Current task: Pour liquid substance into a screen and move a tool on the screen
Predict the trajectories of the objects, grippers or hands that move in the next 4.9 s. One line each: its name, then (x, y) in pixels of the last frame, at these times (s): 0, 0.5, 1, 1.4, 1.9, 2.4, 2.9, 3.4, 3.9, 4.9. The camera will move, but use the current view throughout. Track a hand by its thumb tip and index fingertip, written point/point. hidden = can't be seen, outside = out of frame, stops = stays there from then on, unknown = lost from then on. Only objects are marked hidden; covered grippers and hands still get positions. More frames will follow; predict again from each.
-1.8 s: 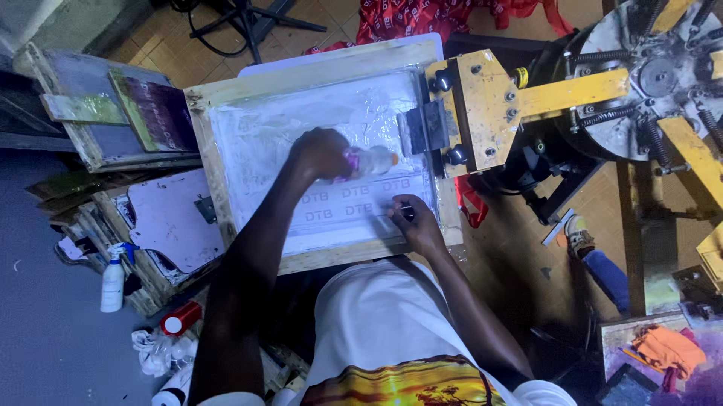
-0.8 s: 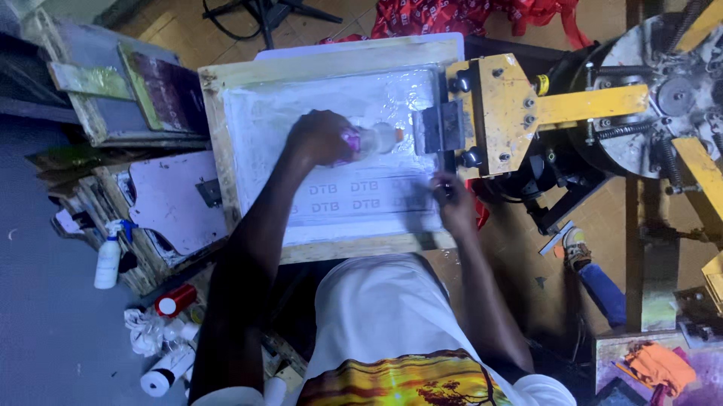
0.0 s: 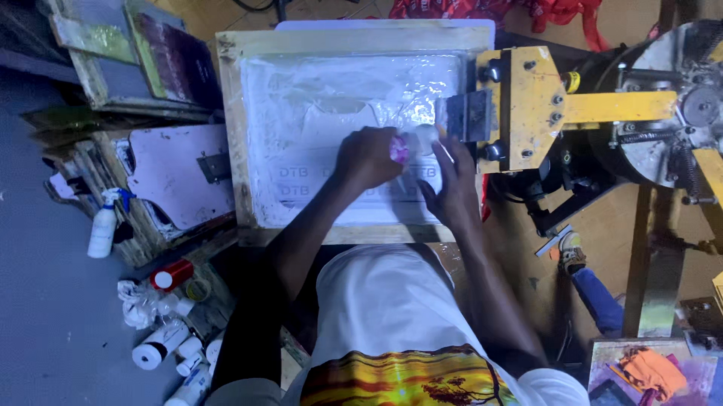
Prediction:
clear plastic bottle with pink label and orange cap: (407, 147) (496, 148) (532, 195) (506, 203) (463, 178) (319, 175) (424, 177) (341, 177) (207, 253) (200, 347)
left hand: (399, 166)/(401, 138) (359, 173)/(344, 138) (272, 259)/(276, 258) (282, 269)/(285, 266) (273, 238)/(278, 236) (271, 236)/(274, 234) (270, 237)/(277, 235) (275, 246)/(284, 244) (255, 294)/(243, 283) (200, 340)/(195, 355)
right hand: (422, 177)/(436, 143) (463, 154)/(483, 127) (541, 195)/(538, 173) (512, 205)/(510, 193) (440, 196)/(449, 173) (300, 203)/(303, 175) (417, 208)/(414, 181) (333, 200)/(332, 173) (207, 244)/(207, 248) (246, 320)/(244, 329)

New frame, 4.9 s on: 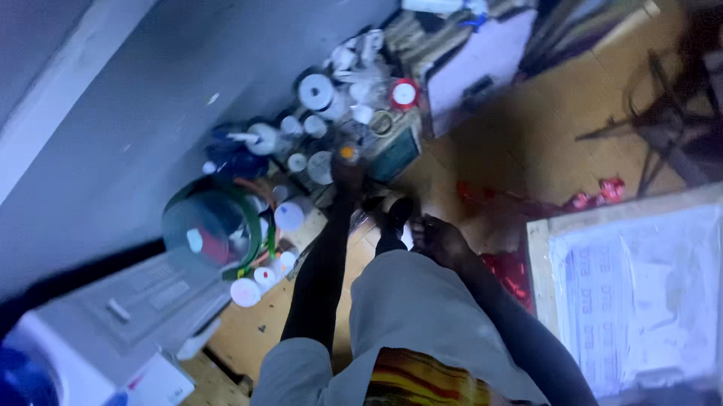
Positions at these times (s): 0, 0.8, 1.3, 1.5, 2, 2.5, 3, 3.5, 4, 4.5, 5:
clear plastic bottle with pink label and orange cap: (349, 152) (322, 133) stops
dark rectangular squeegee: (674, 389) (674, 389) (674, 389) (674, 389) (674, 389) (674, 389) (656, 397) (636, 368) (659, 389) (655, 371) (670, 338)
wooden-framed printing screen: (644, 310) (644, 310) (644, 310) (644, 310) (644, 310) (644, 310) (644, 310) (644, 310) (640, 293) (658, 295) (659, 295)
left hand: (366, 156)/(339, 149) (349, 161)/(330, 161) (385, 180)/(375, 175) (404, 187)/(394, 170) (517, 231)/(518, 221) (545, 254)/(550, 259) (609, 213)/(584, 200) (568, 171)/(580, 168) (609, 185)/(583, 177) (641, 197)/(593, 183) (640, 199)/(591, 189)
right hand: (427, 220)/(422, 223) (412, 215)/(410, 211) (395, 190)/(396, 186) (416, 192)/(414, 189) (479, 267)/(484, 257) (528, 271)/(524, 263) outside (691, 391)/(700, 403) (699, 395)/(699, 403) (706, 366)/(700, 383) outside/(722, 339)

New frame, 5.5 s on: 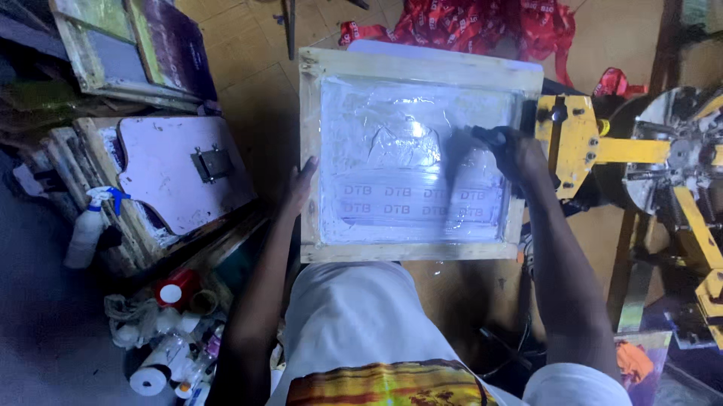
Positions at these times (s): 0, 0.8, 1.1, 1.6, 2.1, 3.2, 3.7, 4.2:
dark rectangular squeegee: (489, 141) (461, 165) (486, 140) (493, 142) (462, 123) (444, 160) (499, 113) (430, 105)
right hand: (493, 143)/(489, 134) (471, 170)/(465, 160) (491, 147)/(488, 138) (499, 150)/(495, 136) (465, 129)/(469, 119) (451, 168)/(446, 157) (502, 124)/(504, 114) (435, 109)/(441, 105)

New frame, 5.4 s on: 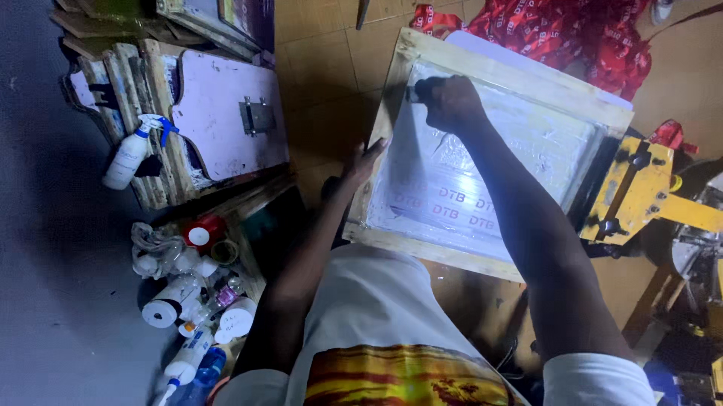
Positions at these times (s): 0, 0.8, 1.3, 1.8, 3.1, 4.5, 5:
dark rectangular squeegee: (425, 91) (408, 151) (479, 161) (529, 160) (531, 122) (561, 194) (501, 170)
left hand: (385, 140)/(372, 142) (380, 150)/(381, 145) (389, 137)/(371, 138) (380, 134)/(357, 138) (377, 146)/(371, 141) (379, 141)/(357, 147) (381, 140)/(359, 145)
right hand: (429, 100)/(417, 97) (407, 129)/(397, 122) (468, 130)/(465, 143) (538, 168)/(518, 163) (521, 129)/(525, 126) (569, 189)/(584, 197) (502, 159)/(513, 168)

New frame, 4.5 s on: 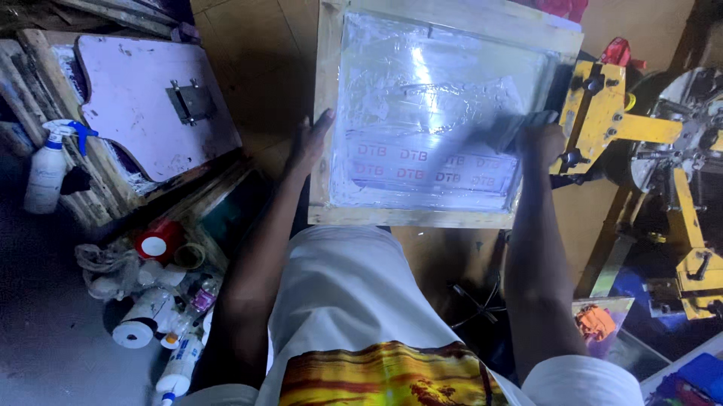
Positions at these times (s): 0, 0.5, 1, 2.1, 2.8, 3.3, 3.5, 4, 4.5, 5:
dark rectangular squeegee: (524, 131) (463, 117) (499, 92) (492, 99) (464, 105) (529, 79) (535, 74) (432, 54) (387, 37) (375, 100)
left hand: (331, 109)/(310, 118) (333, 108)/(311, 116) (331, 108)/(314, 113) (326, 105)/(303, 114) (335, 102)/(306, 111) (311, 125)/(321, 113) (325, 113)/(301, 120) (321, 125)/(324, 120) (328, 110)/(309, 115) (329, 111)/(316, 118)
right hand: (531, 125)/(546, 130) (463, 106)/(474, 113) (515, 91)/(516, 93) (498, 102)/(497, 99) (476, 122)/(477, 107) (535, 70)/(543, 67) (538, 64)/(543, 69) (433, 48)/(432, 43) (398, 51)/(392, 44) (398, 107)/(362, 111)

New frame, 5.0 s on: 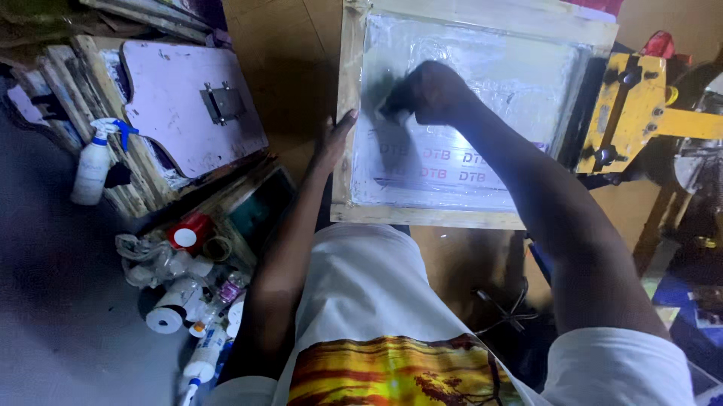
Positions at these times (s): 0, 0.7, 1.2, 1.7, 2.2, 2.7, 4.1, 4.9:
dark rectangular squeegee: (399, 99) (506, 72) (554, 81) (540, 124) (471, 132) (474, 98) (503, 94) (504, 87)
wooden-framed printing screen: (469, 115) (463, 107) (466, 111) (466, 115) (463, 118) (460, 112) (454, 116) (460, 118)
right hand: (422, 105)/(386, 110) (510, 81)/(504, 63) (562, 84)/(562, 80) (540, 124)/(546, 129) (467, 134)/(494, 131) (449, 89)/(459, 86) (527, 97)/(500, 80) (517, 98)/(505, 86)

